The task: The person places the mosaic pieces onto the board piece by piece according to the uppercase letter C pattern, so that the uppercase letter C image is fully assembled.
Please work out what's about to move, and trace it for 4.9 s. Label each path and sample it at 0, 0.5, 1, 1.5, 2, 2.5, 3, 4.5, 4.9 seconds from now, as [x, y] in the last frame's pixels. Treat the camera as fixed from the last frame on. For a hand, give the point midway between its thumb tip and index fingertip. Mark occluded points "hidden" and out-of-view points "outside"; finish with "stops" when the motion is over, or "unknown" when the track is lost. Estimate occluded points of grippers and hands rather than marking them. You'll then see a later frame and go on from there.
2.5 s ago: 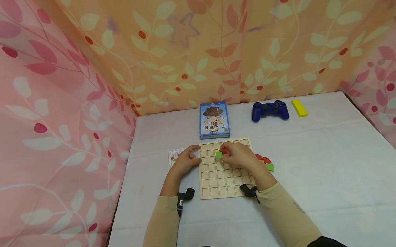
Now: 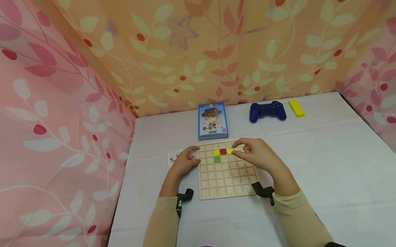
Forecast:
green square tile: [268, 167] [268, 167] [268, 167] [267, 166] [267, 166] [267, 166] [269, 160] [246, 146] [230, 150]
right hand: [232, 151] [252, 149] [266, 167] [267, 167] [270, 167] [271, 168] [272, 162] [249, 149] [233, 152]

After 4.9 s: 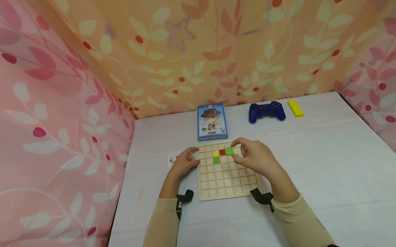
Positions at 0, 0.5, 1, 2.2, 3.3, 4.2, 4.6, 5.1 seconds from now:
green square tile: [229, 151] [217, 159] [216, 165] stops
red quarter-circle tile: [264, 160] [264, 160] [264, 160] [264, 160] hidden [263, 159] [264, 154] [262, 149]
right hand: [232, 153] [220, 160] [218, 167] [220, 167] [244, 147] [263, 161] [262, 156] [263, 151]

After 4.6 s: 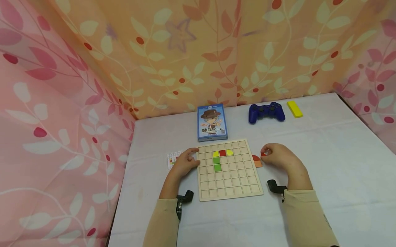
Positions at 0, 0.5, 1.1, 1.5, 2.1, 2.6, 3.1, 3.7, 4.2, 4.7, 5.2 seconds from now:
red quarter-circle tile: [264, 154] [262, 149] [247, 149] [237, 154] [243, 144] [240, 142] [223, 153] [218, 173] stops
right hand: [262, 157] [263, 151] [248, 150] [237, 152] [243, 142] [238, 143] [222, 156] [217, 177] [219, 180] [218, 177] [219, 170]

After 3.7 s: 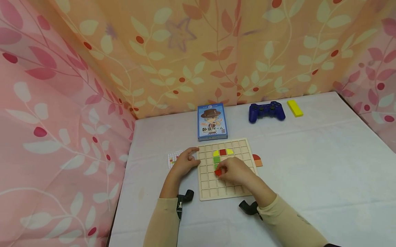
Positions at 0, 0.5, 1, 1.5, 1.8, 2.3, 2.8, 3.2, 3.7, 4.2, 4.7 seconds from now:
orange square tile: [259, 163] [259, 163] [259, 163] [259, 163] [259, 163] [259, 163] [259, 163] [259, 163] [258, 163] [258, 162] [260, 154]
right hand: [217, 176] [219, 179] [219, 177] [220, 170] [225, 165] [242, 159] [258, 163] [261, 165] [263, 165] [262, 165] [264, 156]

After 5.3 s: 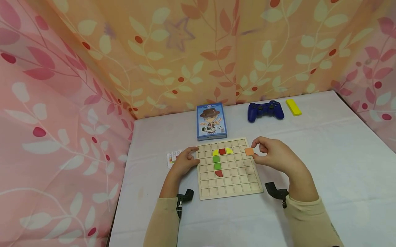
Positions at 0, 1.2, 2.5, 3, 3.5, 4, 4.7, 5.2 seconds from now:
orange square tile: [249, 152] [226, 171] stops
right hand: [254, 154] [230, 172] [229, 167] [238, 159] [250, 153] [255, 157] [257, 156] [262, 155]

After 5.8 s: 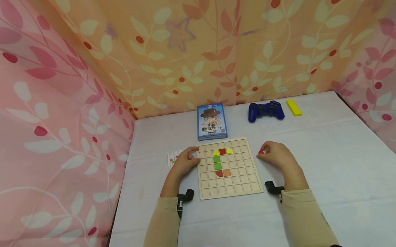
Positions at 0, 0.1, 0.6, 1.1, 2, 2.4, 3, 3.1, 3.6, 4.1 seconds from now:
red quarter-circle tile: [261, 152] [261, 152] [268, 148] [268, 153] [260, 147] [255, 145] [240, 154] [237, 156] [234, 166] [234, 169]
right hand: [260, 154] [261, 155] [266, 155] [266, 155] [259, 149] [254, 147] [238, 157] [237, 159] [232, 170] [233, 173]

